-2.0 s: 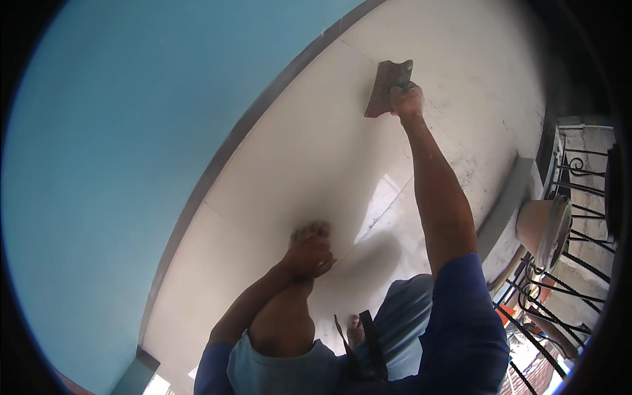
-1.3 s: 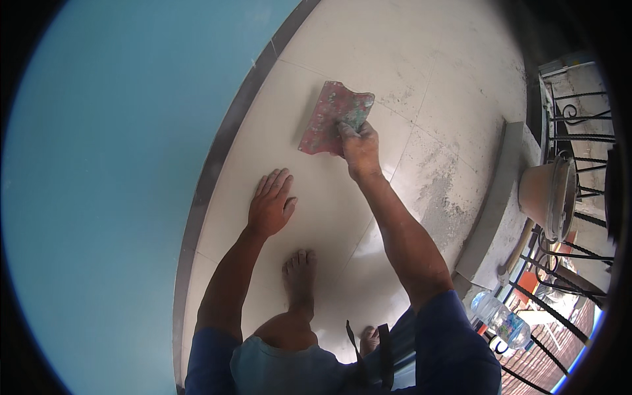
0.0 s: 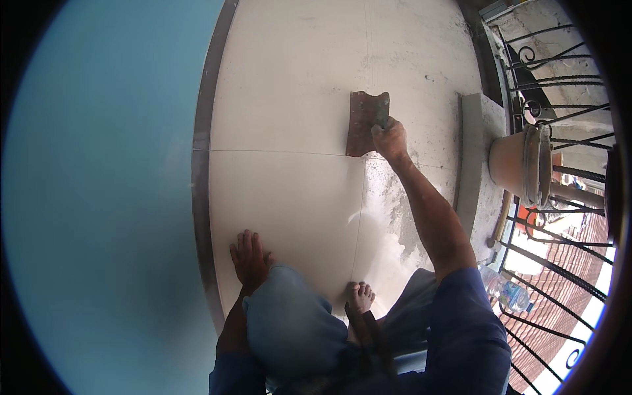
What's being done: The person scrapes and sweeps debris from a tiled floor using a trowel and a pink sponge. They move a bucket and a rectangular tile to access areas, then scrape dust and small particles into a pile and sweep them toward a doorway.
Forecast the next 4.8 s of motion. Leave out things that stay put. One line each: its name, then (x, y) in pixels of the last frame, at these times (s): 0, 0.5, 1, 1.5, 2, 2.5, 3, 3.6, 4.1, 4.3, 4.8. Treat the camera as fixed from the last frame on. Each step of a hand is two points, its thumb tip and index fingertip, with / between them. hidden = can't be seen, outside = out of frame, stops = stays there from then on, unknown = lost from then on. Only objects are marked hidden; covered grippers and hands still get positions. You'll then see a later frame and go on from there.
red wide-blade scraper: (366, 122) (366, 174) (262, 92) (374, 81) (400, 125) (439, 281) (422, 303) (427, 270) (436, 264) (443, 258) (434, 231)
left hand: (271, 255)/(254, 234) (257, 254)/(247, 235) (258, 209)/(238, 185) (257, 223)/(235, 199) (250, 209)/(228, 187) (291, 96)/(279, 76) (291, 74)/(284, 53) (285, 77)/(289, 55) (283, 81)/(290, 58) stops
right hand: (377, 127)/(377, 127) (376, 179)/(375, 178) (269, 97)/(269, 100) (383, 86)/(382, 90) (411, 131)/(408, 132) (438, 294)/(434, 290) (413, 306)/(412, 306) (419, 290)/(423, 282) (427, 282)/(430, 275) (439, 274)/(444, 264) (432, 251)/(434, 240)

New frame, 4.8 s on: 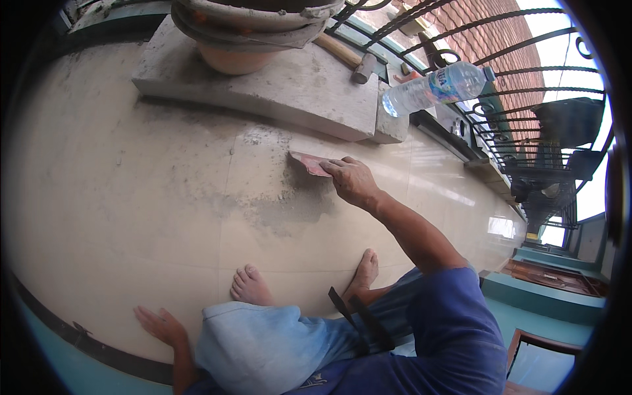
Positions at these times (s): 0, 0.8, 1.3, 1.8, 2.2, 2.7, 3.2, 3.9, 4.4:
red wide-blade scraper: (312, 165) (214, 175) (355, 219) (255, 177) (263, 164) (274, 89) (335, 85) (339, 62) (293, 46)
cement-stained orange stacked buckets: (252, 28) (252, 28) (252, 28) (252, 28) (252, 28) (252, 28) (252, 28) outside (103, 15)
right hand: (335, 176)/(324, 166) (234, 203)/(232, 188) (347, 234)/(354, 209) (284, 191)/(269, 178) (293, 169)/(280, 162) (300, 105)/(292, 98) (355, 98)/(348, 95) (346, 67)/(344, 65) (306, 66)/(302, 67)

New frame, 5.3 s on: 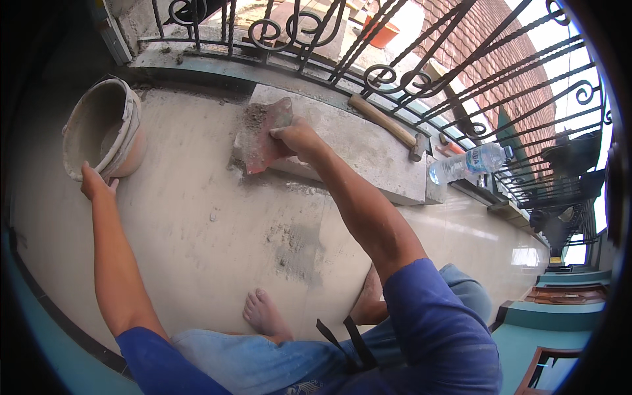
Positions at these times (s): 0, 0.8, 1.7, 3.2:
red wide-blade scraper: (267, 135) (281, 89) (166, 74) (138, 73)
left hand: (85, 160)/(95, 171) (256, 274)/(253, 259) (158, 195)/(141, 190) (168, 204)/(158, 202)
right hand: (270, 132)/(272, 129) (301, 91)/(293, 89) (183, 65)/(182, 66) (149, 69)/(149, 69)

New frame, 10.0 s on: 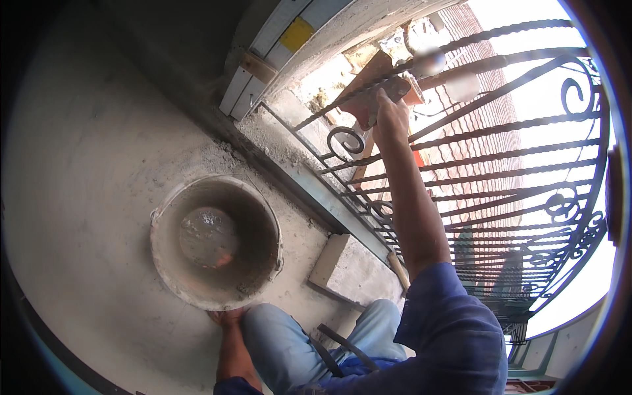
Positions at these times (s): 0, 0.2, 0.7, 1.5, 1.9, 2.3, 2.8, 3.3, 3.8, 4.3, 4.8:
red wide-blade scraper: (370, 91) (375, 138) (271, 124) (234, 130) (256, 164) (334, 208) (313, 216) (335, 310) (405, 291) (383, 335) (365, 324)
left hand: (235, 292)/(222, 286) (232, 290)/(220, 283) (236, 291)/(221, 283) (234, 292)/(226, 287) (228, 290)/(218, 284) (230, 294)/(216, 285) (229, 293)/(214, 285) (219, 281)/(202, 274) (205, 273)/(193, 261) (265, 334)/(254, 325) (338, 392)/(330, 390)
right hand: (380, 90)/(378, 89) (381, 151)/(378, 138) (277, 140)/(278, 136) (247, 138)/(248, 141) (271, 179)/(271, 180) (341, 213)/(338, 213) (330, 222)/(326, 219) (345, 321)/(341, 310) (403, 298)/(402, 293) (388, 338)/(384, 333) (362, 335)/(361, 329)

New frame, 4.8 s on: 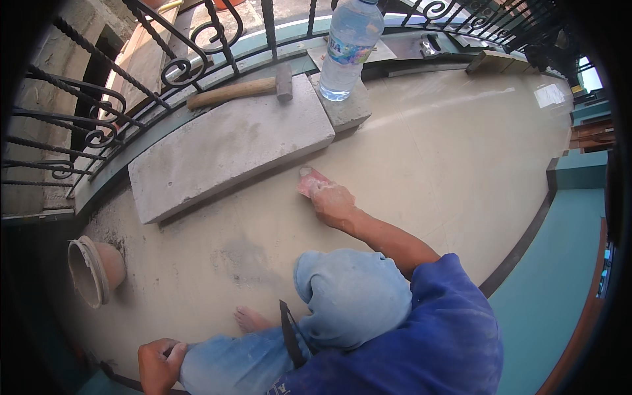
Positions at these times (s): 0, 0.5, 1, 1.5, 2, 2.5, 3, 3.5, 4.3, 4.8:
red wide-blade scraper: (313, 183) (356, 188) (262, 209) (190, 251) (313, 233) (171, 300) (192, 271) (239, 215) (176, 176) (165, 213)
cement-stained orange stacked buckets: (96, 271) (96, 271) (95, 266) (97, 262) (99, 291) (103, 308) stops
left hand: (183, 348)/(177, 345) (104, 269)/(90, 259) (105, 273)/(82, 263) (106, 258)/(97, 251) (105, 293)/(97, 286) (101, 326)/(89, 324) (180, 345)/(179, 347) (184, 344)/(184, 347) (185, 343)/(184, 346) (175, 333)/(174, 331)
right hand: (322, 201)/(317, 193) (355, 177)/(351, 176) (260, 209)/(265, 205) (202, 259)/(204, 254) (312, 228)/(315, 225) (177, 302)/(177, 294) (191, 269)/(195, 264) (230, 210)/(239, 208) (185, 188)/(192, 185) (171, 212)/(177, 206)

